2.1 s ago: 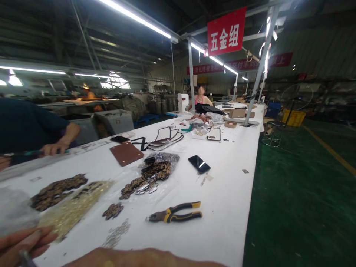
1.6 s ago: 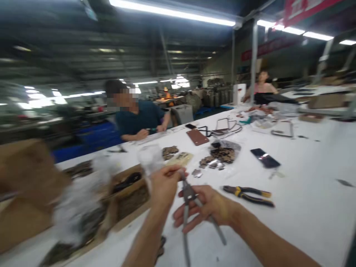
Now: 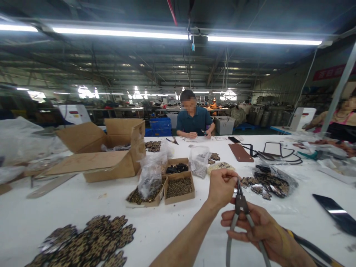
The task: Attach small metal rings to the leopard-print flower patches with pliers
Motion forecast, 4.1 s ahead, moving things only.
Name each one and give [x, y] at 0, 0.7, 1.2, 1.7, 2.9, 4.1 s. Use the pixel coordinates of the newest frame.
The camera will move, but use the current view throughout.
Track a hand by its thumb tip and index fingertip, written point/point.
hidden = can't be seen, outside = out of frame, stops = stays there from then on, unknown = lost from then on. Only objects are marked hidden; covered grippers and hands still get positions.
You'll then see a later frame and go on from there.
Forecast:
grey-handled ring pliers: [241, 205] [243, 205] [243, 207] [242, 208] [243, 185] [235, 214]
left hand: [239, 179]/[239, 178] [242, 180]/[240, 177] [241, 179]/[239, 178] [240, 179]/[239, 177] [235, 167]/[236, 161] [241, 184]/[242, 185]
right hand: [255, 241]/[233, 204] [256, 242]/[234, 202] [253, 243]/[233, 206] [247, 237]/[234, 205] [249, 209]/[237, 192] [234, 231]/[234, 210]

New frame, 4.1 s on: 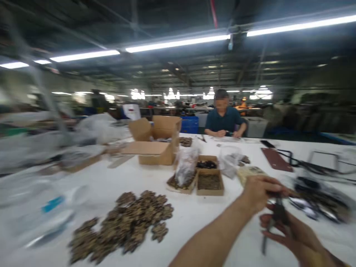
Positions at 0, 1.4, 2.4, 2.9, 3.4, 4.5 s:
grey-handled ring pliers: [279, 214] [293, 205] [306, 204] [303, 204] [302, 202] [288, 212]
left hand: [292, 185]/[290, 186] [285, 182]/[289, 177] [306, 191]/[303, 185] [306, 192]/[303, 186] [305, 189]/[301, 184] [290, 189]/[288, 185]
right hand: [276, 230]/[275, 210] [286, 222]/[282, 201] [305, 224]/[303, 194] [303, 224]/[300, 195] [296, 220]/[295, 193] [304, 251]/[277, 209]

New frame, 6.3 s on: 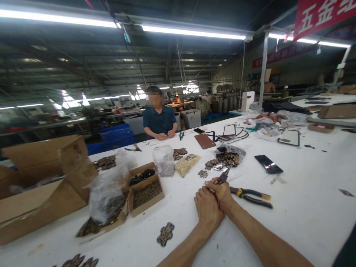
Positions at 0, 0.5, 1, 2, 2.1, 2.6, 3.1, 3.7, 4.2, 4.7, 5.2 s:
grey-handled ring pliers: [222, 179] [222, 179] [221, 179] [217, 178] [215, 177] [216, 175] [217, 175] [219, 175] [220, 173] [215, 171] [206, 168]
left hand: [216, 203]/[209, 190] [216, 205]/[209, 191] [215, 205]/[209, 191] [207, 195]/[200, 180] [205, 198]/[197, 181] [200, 197]/[195, 179] [198, 194]/[194, 178] [201, 197]/[195, 178] [203, 195]/[197, 176] [204, 196]/[200, 181] [200, 193]/[195, 180]
right hand: [208, 184]/[213, 182] [208, 184]/[213, 183] [207, 183]/[213, 184] [203, 189]/[205, 181] [209, 182]/[208, 171] [228, 167]/[227, 160] [230, 166]/[228, 162] [232, 165]/[230, 161] [232, 161]/[230, 159] [209, 166]/[205, 164] [207, 173]/[204, 168]

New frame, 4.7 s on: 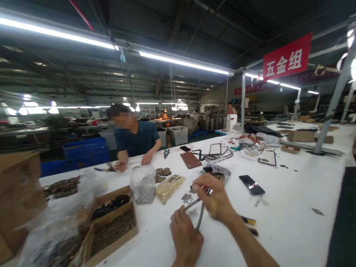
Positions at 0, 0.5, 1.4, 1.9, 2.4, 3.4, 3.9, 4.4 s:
grey-handled ring pliers: [202, 197] [193, 194] [201, 198] [202, 198] [202, 198] [204, 195] stops
left hand: [189, 230]/[186, 210] [185, 225]/[179, 209] [190, 238]/[183, 211] [187, 238]/[181, 210] [186, 235]/[180, 207] [188, 229]/[182, 206] stops
right hand: [196, 192]/[192, 190] [193, 200]/[191, 194] [209, 187]/[211, 182] [210, 187]/[211, 183] [210, 185]/[210, 185] [212, 182]/[211, 182] stops

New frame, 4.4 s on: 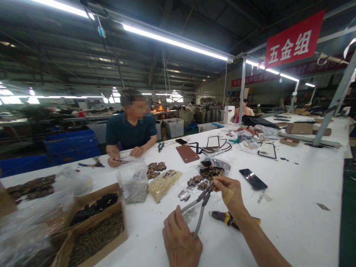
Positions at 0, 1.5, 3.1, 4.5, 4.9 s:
grey-handled ring pliers: [205, 196] [137, 157] [161, 189] [174, 202] [176, 207]
leopard-print flower patch: outside outside hidden hidden [186, 256]
left hand: [187, 234]/[180, 208] [140, 218]/[125, 201] [143, 252]/[141, 218] [158, 266]/[153, 244] [163, 265]/[157, 243]
right hand: [215, 180]/[213, 179] outside unknown

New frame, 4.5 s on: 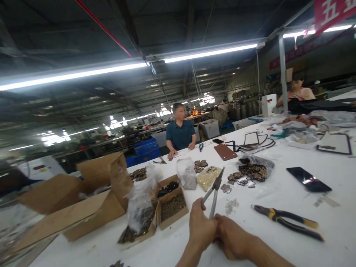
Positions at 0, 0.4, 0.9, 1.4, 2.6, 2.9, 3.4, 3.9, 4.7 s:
grey-handled ring pliers: [216, 184] [219, 189] [222, 195] [220, 194] [228, 198] [227, 201] [226, 200] [213, 193] [213, 194]
leopard-print flower patch: hidden [231, 223] [229, 226] [228, 222] [228, 222] [228, 222] [228, 222] [228, 226] [228, 205]
left hand: [212, 222]/[206, 209] [215, 226]/[209, 211] [214, 230]/[208, 208] [209, 228]/[203, 203] [212, 227]/[207, 200] [212, 228]/[207, 199] [208, 225]/[213, 198] [207, 225]/[202, 198] [203, 226]/[200, 198]
right hand: [220, 246]/[216, 247] [231, 232]/[225, 221] [227, 204]/[226, 197] [233, 235]/[227, 214] [239, 190]/[238, 186] [241, 192]/[240, 189] [240, 191]/[239, 188] [231, 227]/[234, 217] [225, 207]/[228, 204]

